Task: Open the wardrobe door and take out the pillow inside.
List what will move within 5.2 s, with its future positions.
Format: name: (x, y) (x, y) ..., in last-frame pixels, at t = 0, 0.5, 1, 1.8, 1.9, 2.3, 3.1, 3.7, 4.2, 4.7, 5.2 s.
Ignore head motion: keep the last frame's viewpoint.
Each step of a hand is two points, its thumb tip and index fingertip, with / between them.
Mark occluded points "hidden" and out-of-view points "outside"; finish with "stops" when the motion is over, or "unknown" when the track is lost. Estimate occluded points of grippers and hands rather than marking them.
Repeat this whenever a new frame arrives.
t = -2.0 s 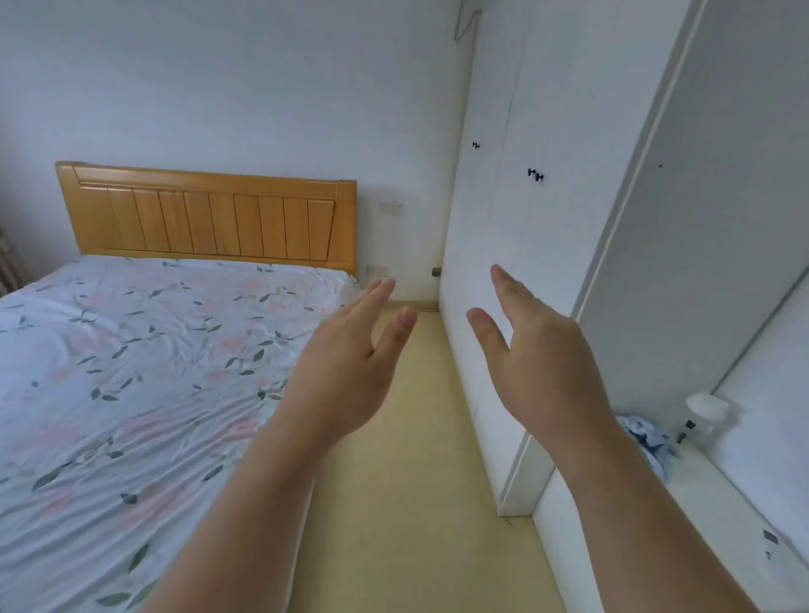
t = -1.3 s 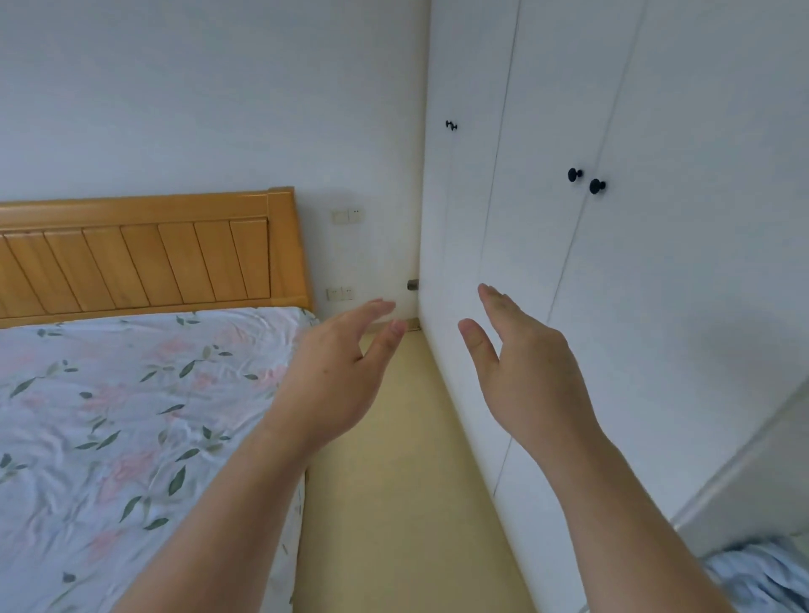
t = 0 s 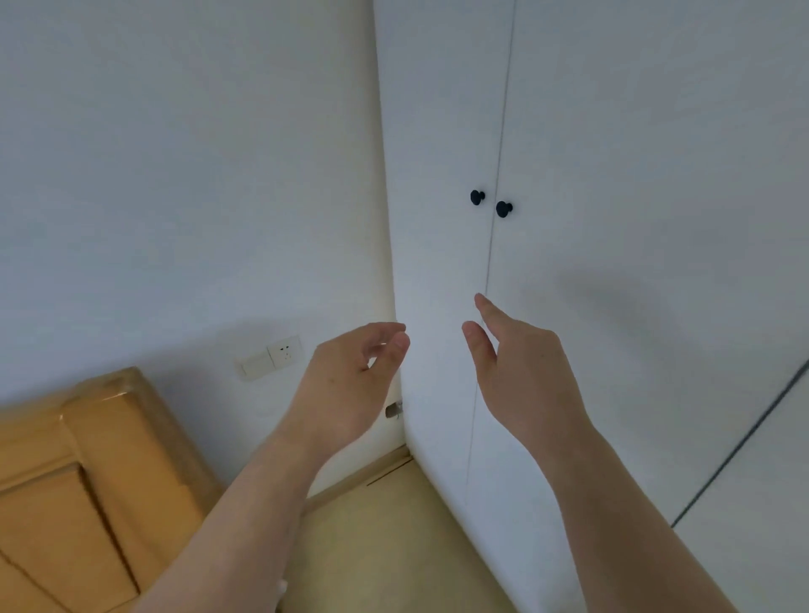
white wardrobe door with black knob: (440, 240) (440, 240) (466, 177) (429, 182) (420, 186) (357, 196) (333, 184) (350, 455) stops
white wardrobe door with black knob: (632, 278) (632, 278) (632, 278) (632, 278) (632, 278) (632, 278) (632, 278) (660, 214) (619, 239) (541, 325) (677, 442)
left hand: (400, 330)/(406, 320) (416, 220)/(426, 217) (468, 192)/(478, 187) (363, 228)/(382, 204) (344, 230)/(360, 203) (268, 223)/(282, 196) (225, 220)/(224, 194) (414, 201)/(423, 202) (449, 222)/(468, 223) (397, 296)/(386, 301) (456, 439)/(458, 488)
right hand: (474, 320)/(480, 289) (460, 217)/(473, 205) (462, 202)/(484, 189) (387, 199)/(386, 206) (363, 200)/(365, 211) (286, 199)/(280, 206) (243, 186)/(231, 189) (465, 202)/(486, 190) (475, 199)/(477, 210) (399, 286)/(395, 287) (367, 500)/(397, 518)

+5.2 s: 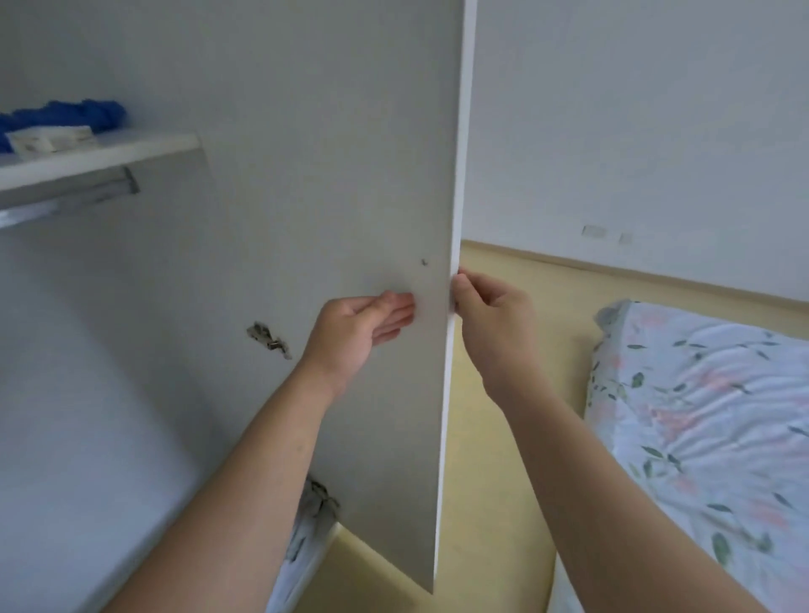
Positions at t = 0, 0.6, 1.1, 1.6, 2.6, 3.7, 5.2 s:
white wardrobe door with black knob: (348, 240) (348, 371) stops
floral pillow: (303, 537) (303, 537) (303, 537) (224, 558) (157, 587) outside outside
left hand: (390, 295)/(412, 298) (284, 411)/(305, 419) (235, 567)/(242, 566) outside (218, 548)/(227, 559) unknown
right hand: (461, 279)/(449, 296) (339, 427)/(360, 434) (283, 538)/(285, 545) (251, 595)/(259, 611) (237, 555)/(236, 570) outside (177, 582)/(185, 561)

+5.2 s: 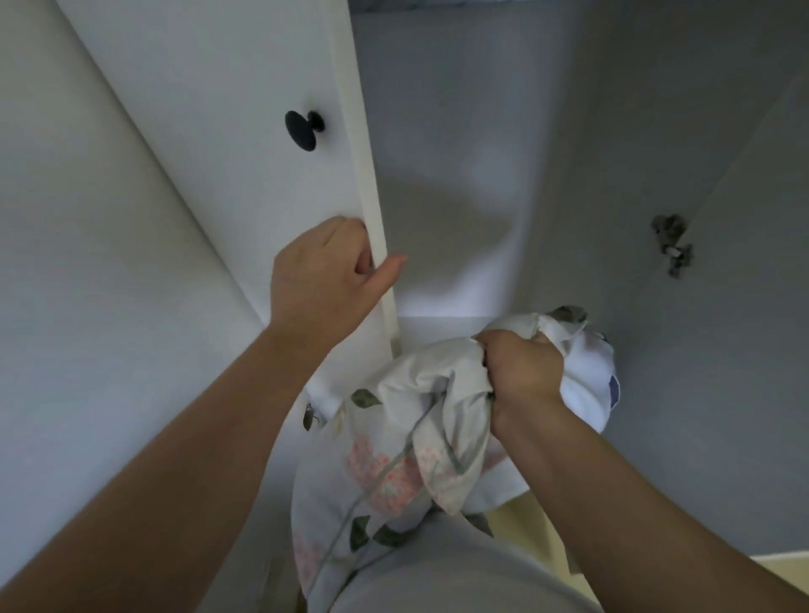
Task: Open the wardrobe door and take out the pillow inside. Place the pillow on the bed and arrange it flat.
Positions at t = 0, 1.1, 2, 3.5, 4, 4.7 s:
white wardrobe door with black knob: (247, 152) (328, 104) hidden (357, 114) (357, 114) hidden
white wardrobe door with black knob: (733, 367) (733, 367) outside (580, 130) (571, 122) (672, 276)
floral pillow: (430, 436) (380, 309) (499, 502) (419, 353) (434, 350) outside
left hand: (393, 251)/(350, 272) (421, 172)/(405, 185) outside (516, 252)/(576, 203) (515, 226)/(561, 186) outside/(805, 501)
right hand: (473, 344)/(483, 338) (451, 280)/(461, 285) (619, 541)/(643, 551) (512, 333)/(530, 324) (529, 336)/(549, 332) outside

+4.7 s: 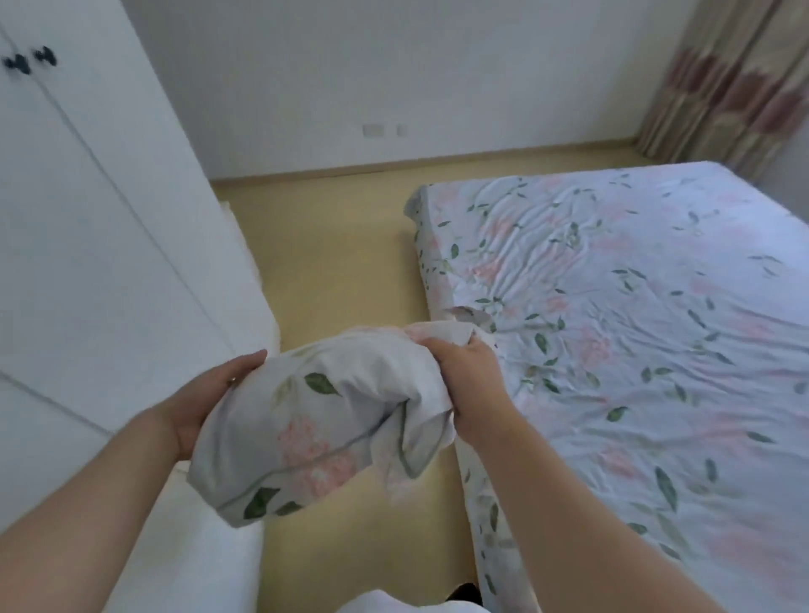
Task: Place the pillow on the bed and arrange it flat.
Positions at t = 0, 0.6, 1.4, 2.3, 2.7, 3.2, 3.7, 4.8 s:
floral pillow: (341, 411) (645, 313) outside outside (808, 551) (761, 552) (718, 554) (730, 553)
left hand: (271, 360)/(296, 387) (640, 263)/(635, 279) (652, 468)/(651, 470) (698, 476)/(718, 477) (623, 464)/(631, 460) unknown
right hand: (413, 349)/(417, 341) (692, 353)/(689, 354) outside outside outside unknown

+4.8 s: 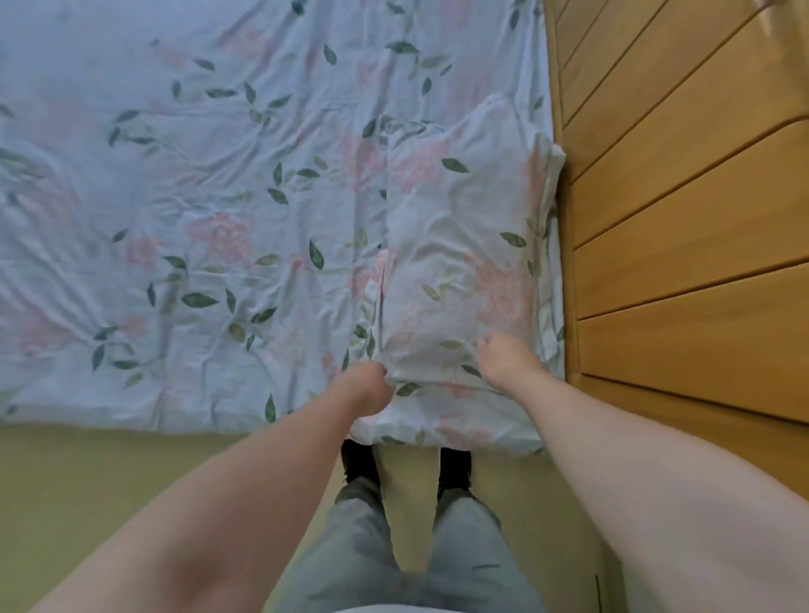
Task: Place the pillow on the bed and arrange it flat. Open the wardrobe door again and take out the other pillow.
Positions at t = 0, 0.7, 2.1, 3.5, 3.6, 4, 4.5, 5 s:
left hand: (388, 383)/(380, 375) outside unknown
right hand: (484, 342)/(487, 346) outside unknown

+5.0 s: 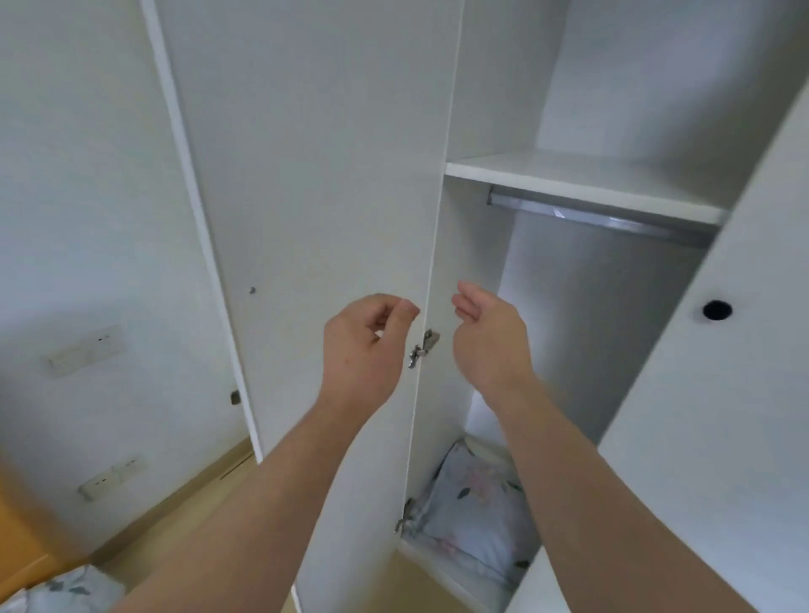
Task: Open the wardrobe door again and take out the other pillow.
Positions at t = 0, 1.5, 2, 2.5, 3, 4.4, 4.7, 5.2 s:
white wardrobe door with black knob: (720, 417) outside hidden outside stops
floral pillow: (474, 512) (474, 512) (474, 512) (474, 512) (474, 512) (540, 506) (529, 496) (535, 531)
left hand: (406, 304)/(418, 317) outside unknown
right hand: (474, 339)/(465, 286) outside unknown

